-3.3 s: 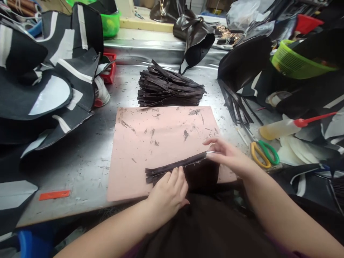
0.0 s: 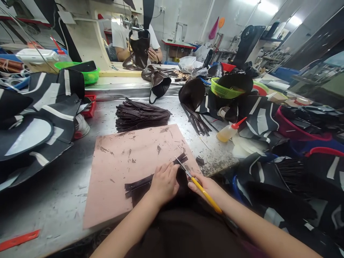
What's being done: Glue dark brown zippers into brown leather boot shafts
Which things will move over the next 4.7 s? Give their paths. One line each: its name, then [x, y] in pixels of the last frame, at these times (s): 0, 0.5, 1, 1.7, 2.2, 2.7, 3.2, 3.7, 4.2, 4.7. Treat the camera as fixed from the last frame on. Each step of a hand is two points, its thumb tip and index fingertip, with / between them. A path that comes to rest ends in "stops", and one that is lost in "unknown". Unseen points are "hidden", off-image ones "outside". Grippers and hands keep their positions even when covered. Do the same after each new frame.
brown leather boot shaft: [177, 188] [179, 187] [179, 185] [177, 185] [178, 187] [180, 188] [187, 211] [154, 150] [150, 167] [150, 161]
dark brown zipper: [147, 181] [148, 180] [148, 179] [146, 181] [144, 189] [144, 190] [153, 185] [161, 180] [168, 176] [161, 174]
yellow and green scissors: [197, 183] [219, 178] [229, 161] stops
small dark zipper offcut: hidden [182, 158] [182, 158] [200, 161] hidden hidden hidden hidden hidden hidden
left hand: [173, 179]/[179, 166] [173, 178]/[179, 167] [172, 178]/[179, 167] [175, 174]/[172, 158] [177, 170]/[178, 168] [182, 171]/[181, 171] [183, 210]/[182, 199] unknown
right hand: [188, 184]/[186, 179] [210, 173]/[212, 171] [196, 157]/[192, 152] [201, 156]/[196, 153] [184, 163]/[182, 164] [210, 160]/[211, 167] [198, 210]/[198, 215] [217, 110]/[202, 119] [185, 173]/[189, 180] [155, 194]/[154, 195]

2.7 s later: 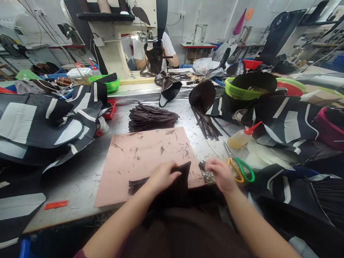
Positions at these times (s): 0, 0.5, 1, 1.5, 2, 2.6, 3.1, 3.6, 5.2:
brown leather boot shaft: [175, 188] [174, 209] [118, 149] [148, 164] [150, 159] [155, 163] [151, 161] [151, 165] [156, 168]
dark brown zipper: [142, 183] [149, 180] [157, 177] [164, 174] [158, 172] [134, 197] hidden hidden hidden
left hand: [178, 173]/[178, 172] [170, 207]/[172, 197] [41, 152]/[44, 139] [142, 193]/[142, 195] [144, 189]/[143, 190] [131, 159]/[136, 155] [135, 189]/[141, 187] [140, 213]/[140, 202] [141, 209]/[140, 201]
right hand: [207, 165]/[208, 172] [185, 210]/[185, 215] [158, 122]/[163, 127] [179, 174]/[185, 182] [149, 188]/[149, 189] [140, 183]/[140, 188] [156, 161]/[162, 163] [144, 174]/[145, 174] [139, 184]/[144, 184]

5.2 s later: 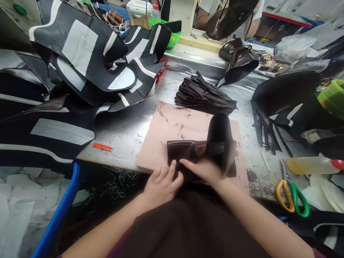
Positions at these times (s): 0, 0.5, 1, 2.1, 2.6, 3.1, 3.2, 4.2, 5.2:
brown leather boot shaft: [207, 150] [208, 151] [208, 152] [209, 152] [204, 148] [206, 146] [205, 146] [206, 143] [207, 140]
dark brown zipper: hidden hidden hidden [179, 167] [181, 163] [183, 162] [183, 161] [187, 159] [186, 157]
left hand: [178, 180]/[179, 173] [184, 184]/[181, 172] [185, 178]/[189, 166] [193, 173]/[198, 164] [199, 175]/[202, 164] [207, 183]/[213, 162] [208, 182]/[213, 162] [217, 184]/[220, 160] [222, 183]/[221, 160]
right hand: [183, 157]/[185, 159] [194, 155]/[193, 157] [199, 153]/[200, 157] [210, 152]/[213, 154] [214, 149]/[215, 144] [220, 152]/[220, 148] [224, 150]/[222, 144] [229, 145]/[225, 132] [227, 144]/[235, 141]

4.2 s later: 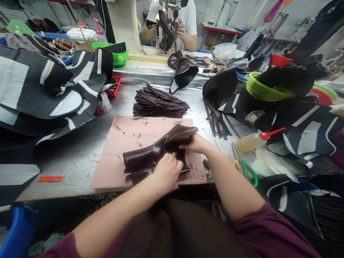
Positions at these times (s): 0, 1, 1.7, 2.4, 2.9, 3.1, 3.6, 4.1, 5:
dark brown zipper: [145, 171] [144, 170] [160, 168] [155, 170] [154, 171] stops
thin white marking pen: hidden hidden [215, 153] [169, 160] [167, 165] [167, 167] [166, 168] stops
left hand: [178, 187]/[177, 163] [181, 185]/[178, 162] [152, 189]/[155, 178] [152, 188]/[154, 173] [151, 189]/[151, 175] stops
right hand: [180, 147]/[176, 136] [181, 146]/[187, 142] [194, 155]/[193, 155] [158, 161]/[158, 167] [157, 165]/[157, 170] [156, 166]/[156, 172] [156, 167]/[156, 172] [156, 168]/[156, 174] [153, 169]/[153, 173]

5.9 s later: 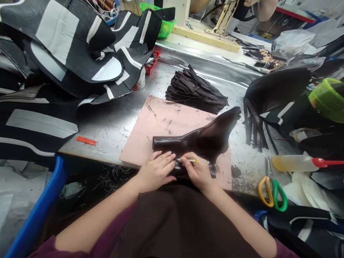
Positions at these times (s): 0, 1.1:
thin white marking pen: [193, 161] [233, 143]
left hand: [176, 176]/[175, 163] [173, 153]/[172, 145]
right hand: [183, 158]/[181, 161] [229, 134]/[225, 134]

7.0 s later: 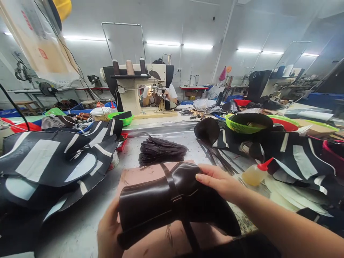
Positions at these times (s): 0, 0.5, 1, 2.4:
brown leather boot shaft: [175, 201] [178, 169] hidden [182, 119]
brown leather strap: [173, 192] [169, 172] hidden hidden
left hand: [129, 201]/[124, 195] [174, 195]/[172, 200] [163, 213]/[163, 206] [169, 162]/[167, 155]
right hand: [196, 176]/[184, 174] [188, 155]/[181, 154] unknown

